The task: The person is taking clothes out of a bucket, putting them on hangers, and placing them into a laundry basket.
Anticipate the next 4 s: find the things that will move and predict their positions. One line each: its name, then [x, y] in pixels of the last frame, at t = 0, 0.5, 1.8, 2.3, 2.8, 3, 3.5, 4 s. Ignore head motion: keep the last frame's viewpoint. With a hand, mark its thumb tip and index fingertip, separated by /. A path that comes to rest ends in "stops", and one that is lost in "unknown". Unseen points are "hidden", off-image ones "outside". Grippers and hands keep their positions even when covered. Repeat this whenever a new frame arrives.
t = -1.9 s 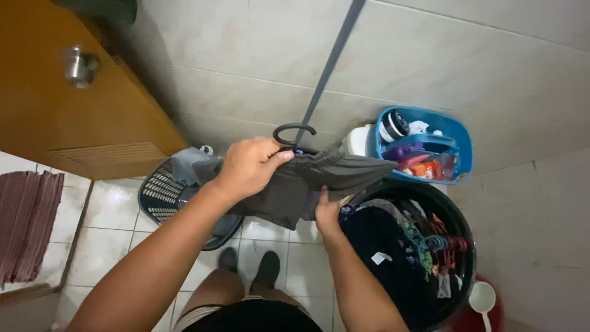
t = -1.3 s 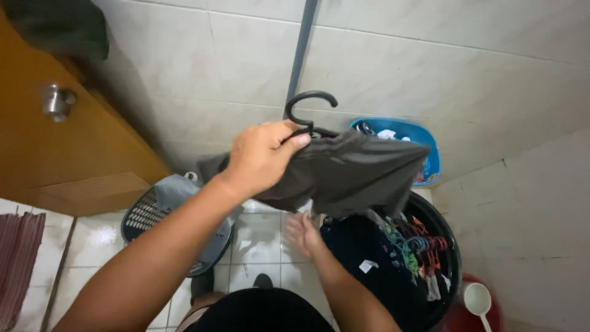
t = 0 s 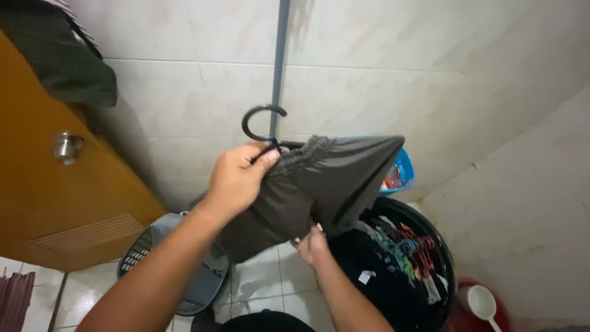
dark gray shorts on black hanger: [300, 196] [282, 184] [175, 269] [185, 264] [199, 263] [201, 262] [205, 263] [193, 267]
dark perforated laundry basket: [175, 267] [175, 267] [175, 267] [175, 267] [175, 267] [173, 236] [176, 242] [167, 260]
left hand: [275, 155]/[277, 152] [249, 141]/[250, 138] [158, 273]/[158, 270] [181, 272]/[180, 269] [152, 276]/[145, 270] [148, 286]/[148, 281] [155, 295]/[155, 293] [157, 307]/[150, 299]
right hand: [312, 219]/[303, 214] [355, 221]/[342, 205] [208, 283]/[206, 274] [206, 282]/[208, 274] [234, 253]/[235, 249] [235, 250]/[236, 246] [229, 253]/[228, 250] [221, 260]/[221, 257]

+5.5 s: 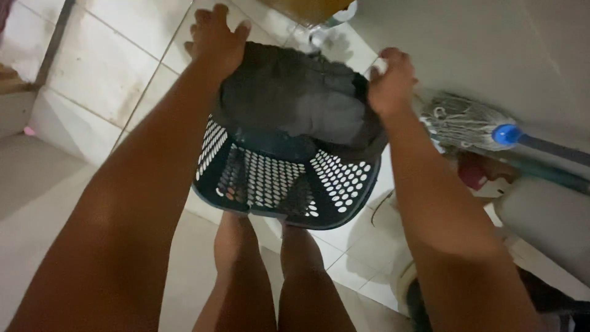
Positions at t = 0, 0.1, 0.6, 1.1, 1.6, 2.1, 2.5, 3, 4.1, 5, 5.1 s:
dark gray shorts on black hanger: [297, 97] [301, 99] [283, 94] [160, 79] [164, 77] [165, 72] [172, 72] [166, 66] [203, 57] [237, 52] [250, 42]
dark perforated laundry basket: [286, 155] [286, 155] [276, 156] [192, 139] [191, 135] [197, 127] [204, 127] [215, 112] [248, 109] [271, 103] [283, 99]
left hand: [247, 29]/[229, 20] [236, 38]/[217, 24] [203, 90]/[197, 108] [63, 111]/[83, 136] [73, 128]/[76, 126] [115, 168]/[108, 164] [121, 172]/[118, 171] [158, 180]/[155, 181] [185, 176]/[175, 174] [201, 159]/[194, 162] [200, 163]/[189, 161]
right hand: [377, 71]/[384, 54] [394, 77]/[406, 66] [373, 129]/[370, 125] [264, 78]/[264, 61] [264, 70]/[269, 56] [286, 114]/[291, 93] [296, 114]/[300, 94] [291, 82]/[301, 44] [334, 123]/[350, 96] [362, 129]/[387, 101] [362, 132]/[390, 106]

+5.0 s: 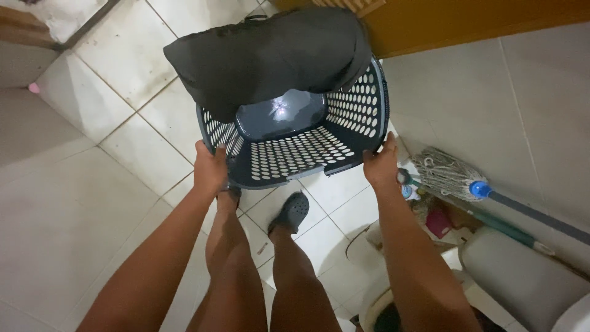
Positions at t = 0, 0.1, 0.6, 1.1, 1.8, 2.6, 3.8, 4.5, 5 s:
dark gray shorts on black hanger: [269, 60] [284, 56] stops
dark perforated laundry basket: [288, 113] [281, 146] stops
left hand: [221, 144]/[211, 146] [219, 148]/[205, 144] [258, 224]/[249, 196] outside/[420, 313] outside outside unknown
right hand: [368, 151]/[393, 132] [368, 153]/[395, 136] [390, 284]/[418, 262] outside outside outside outside unknown

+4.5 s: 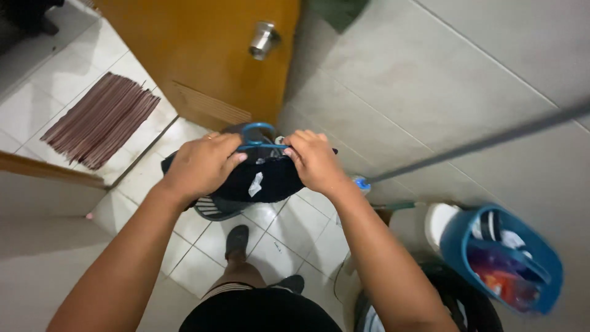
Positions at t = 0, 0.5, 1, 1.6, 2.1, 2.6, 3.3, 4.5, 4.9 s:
black floral shorts on blue hanger: [256, 177] [219, 166] [230, 190] [245, 199] [250, 202] [256, 204] stops
light blue-gray shorts on green hanger: [388, 271] [388, 271] [388, 271] [388, 271] [388, 271] [388, 271] outside outside outside
left hand: [243, 154]/[235, 146] [193, 171]/[197, 166] [233, 224]/[239, 218] [237, 244]/[241, 234] [243, 248]/[247, 236] [245, 251]/[246, 242] [365, 291]/[368, 285] outside outside
right hand: [286, 152]/[286, 148] [244, 146]/[243, 144] [276, 204]/[272, 205] [274, 220]/[272, 219] [280, 232]/[274, 224] [285, 242]/[282, 230] outside outside outside

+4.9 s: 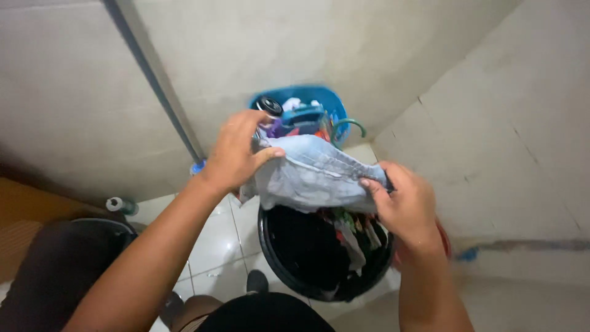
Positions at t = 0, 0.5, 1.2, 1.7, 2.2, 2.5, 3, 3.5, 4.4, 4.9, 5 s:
light blue-gray shorts on green hanger: [309, 175] [258, 193] [247, 183] [205, 220] [140, 229] [81, 247] [25, 299] [38, 303] [103, 282] [156, 280] [159, 278]
left hand: [285, 156]/[278, 121] [197, 115]/[200, 108] [182, 146]/[175, 144] [122, 202]/[123, 193] [76, 235]/[71, 232] [10, 269]/[2, 266] outside outside/[23, 327] [125, 306]/[120, 299] [182, 310]/[182, 298] [186, 317]/[184, 300]
right hand: [364, 184]/[371, 173] [326, 170]/[323, 160] [324, 175]/[317, 147] [249, 177]/[249, 167] [172, 200]/[169, 176] [94, 215]/[76, 197] [23, 259]/[5, 256] [45, 281]/[26, 286] [126, 264]/[116, 268] [190, 268]/[184, 269] [194, 268]/[187, 269]

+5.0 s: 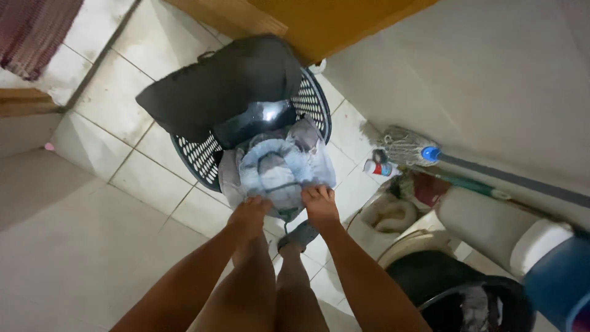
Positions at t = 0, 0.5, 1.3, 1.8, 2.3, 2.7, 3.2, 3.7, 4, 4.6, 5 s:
left hand: [258, 223]/[269, 204] [254, 221]/[262, 204] [270, 233]/[266, 227] [379, 322]/[376, 309] outside outside outside outside outside [523, 304]/[525, 274] [460, 267]/[436, 238]
right hand: [311, 205]/[304, 193] [306, 212]/[301, 195] [330, 286]/[329, 279] outside outside outside outside outside unknown

